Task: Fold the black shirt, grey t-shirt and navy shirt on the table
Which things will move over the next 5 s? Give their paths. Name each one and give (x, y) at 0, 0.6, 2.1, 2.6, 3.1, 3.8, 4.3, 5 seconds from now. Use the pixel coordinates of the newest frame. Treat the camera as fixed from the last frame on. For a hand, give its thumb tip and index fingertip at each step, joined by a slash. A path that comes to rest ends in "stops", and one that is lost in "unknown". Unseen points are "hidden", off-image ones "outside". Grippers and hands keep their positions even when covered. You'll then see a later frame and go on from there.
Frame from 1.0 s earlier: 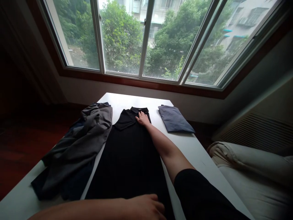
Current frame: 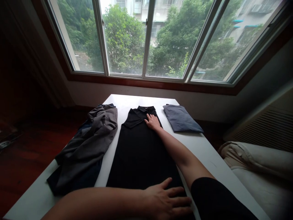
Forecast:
black polo shirt: (141, 152) (146, 152) (143, 151) (155, 151) stops
left hand: outside/(194, 210) (130, 158)/(132, 147) (120, 170)/(125, 166) (151, 190)/(157, 185) (159, 194)/(166, 194) (166, 211)/(176, 195) outside/(180, 215) (168, 219)/(178, 207)
right hand: (145, 120)/(148, 114) (147, 115)/(149, 112) (133, 111)/(133, 112) (145, 108)/(142, 107) (150, 111)/(148, 110) (149, 115)/(148, 113) (140, 113)/(141, 112) (144, 110)/(144, 109)

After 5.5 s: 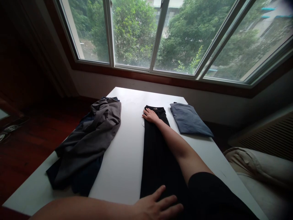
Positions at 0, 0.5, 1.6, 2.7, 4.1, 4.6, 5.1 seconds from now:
black polo shirt: (159, 153) (161, 155) (155, 149) (157, 150) (169, 184) outside (152, 164)
left hand: outside outside/(182, 204) (160, 201)/(171, 187) (162, 213)/(175, 207) outside (143, 219)/outside (141, 130)/(141, 129)
right hand: (143, 116)/(144, 111) (149, 120)/(148, 116) (152, 121)/(152, 115) (172, 145)/(168, 135) outside unknown

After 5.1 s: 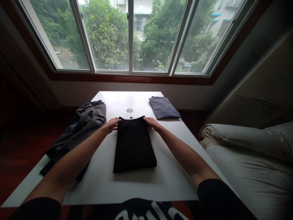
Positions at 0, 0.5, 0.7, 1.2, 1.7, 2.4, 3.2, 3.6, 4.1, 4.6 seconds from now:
black polo shirt: (135, 145) (134, 144) (134, 144) (134, 139) (135, 130) (134, 127) (134, 127) (135, 127) (137, 131) (138, 131)
left hand: (123, 120)/(122, 120) (120, 121)/(120, 118) (123, 122)/(122, 117) (131, 126)/(131, 120) (130, 123)/(130, 120) (138, 140)/(141, 134) (138, 140)/(141, 133) (138, 140)/(141, 134) (142, 143)/(144, 136) (135, 137)/(136, 130)
right hand: (142, 117)/(144, 121) (145, 119)/(145, 119) (141, 119)/(141, 117) (133, 127)/(134, 121) (137, 119)/(139, 114) (144, 117)/(142, 116) (147, 145)/(142, 140) (147, 149)/(143, 149) (150, 149)/(148, 150) (140, 145)/(138, 135)

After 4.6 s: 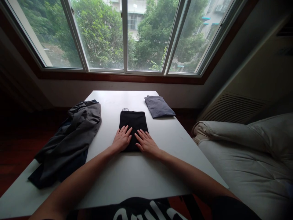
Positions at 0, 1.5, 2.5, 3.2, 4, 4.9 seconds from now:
left hand: (131, 136)/(132, 129) (136, 151)/(138, 134) (133, 152)/(138, 133) (133, 151)/(138, 134) unknown
right hand: (136, 144)/(134, 134) (141, 146)/(142, 132) (144, 149)/(137, 140) stops

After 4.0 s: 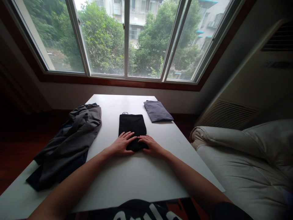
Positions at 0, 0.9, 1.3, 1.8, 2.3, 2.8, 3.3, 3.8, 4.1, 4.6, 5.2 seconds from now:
right hand: (142, 150)/(138, 143) (142, 150)/(138, 143) (142, 150)/(138, 143) (142, 150)/(138, 143) (142, 150)/(138, 143) (148, 150)/(142, 144) (147, 140)/(144, 138) (150, 139)/(146, 136) (144, 146)/(140, 138) (141, 143)/(139, 140) (147, 141)/(143, 138)

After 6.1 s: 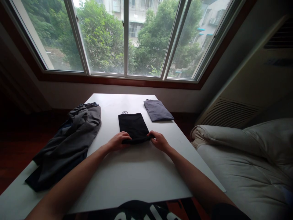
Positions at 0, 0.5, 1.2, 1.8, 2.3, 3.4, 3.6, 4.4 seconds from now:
black polo shirt: (134, 128) (134, 127) (134, 127) (150, 139) (162, 85) (159, 109) stops
grey t-shirt: (73, 137) (73, 137) (73, 137) (73, 137) (73, 137) (73, 137) (83, 129) (104, 135)
left hand: (130, 145)/(132, 141) (129, 139)/(131, 138) (128, 134)/(129, 135) (139, 106)/(137, 112) unknown
right hand: (152, 139)/(148, 137) (150, 140)/(146, 136) (150, 138)/(147, 137) (170, 111)/(169, 111) (181, 74)/(180, 75) (157, 115)/(157, 114) (149, 115)/(148, 115) (142, 119)/(141, 122)

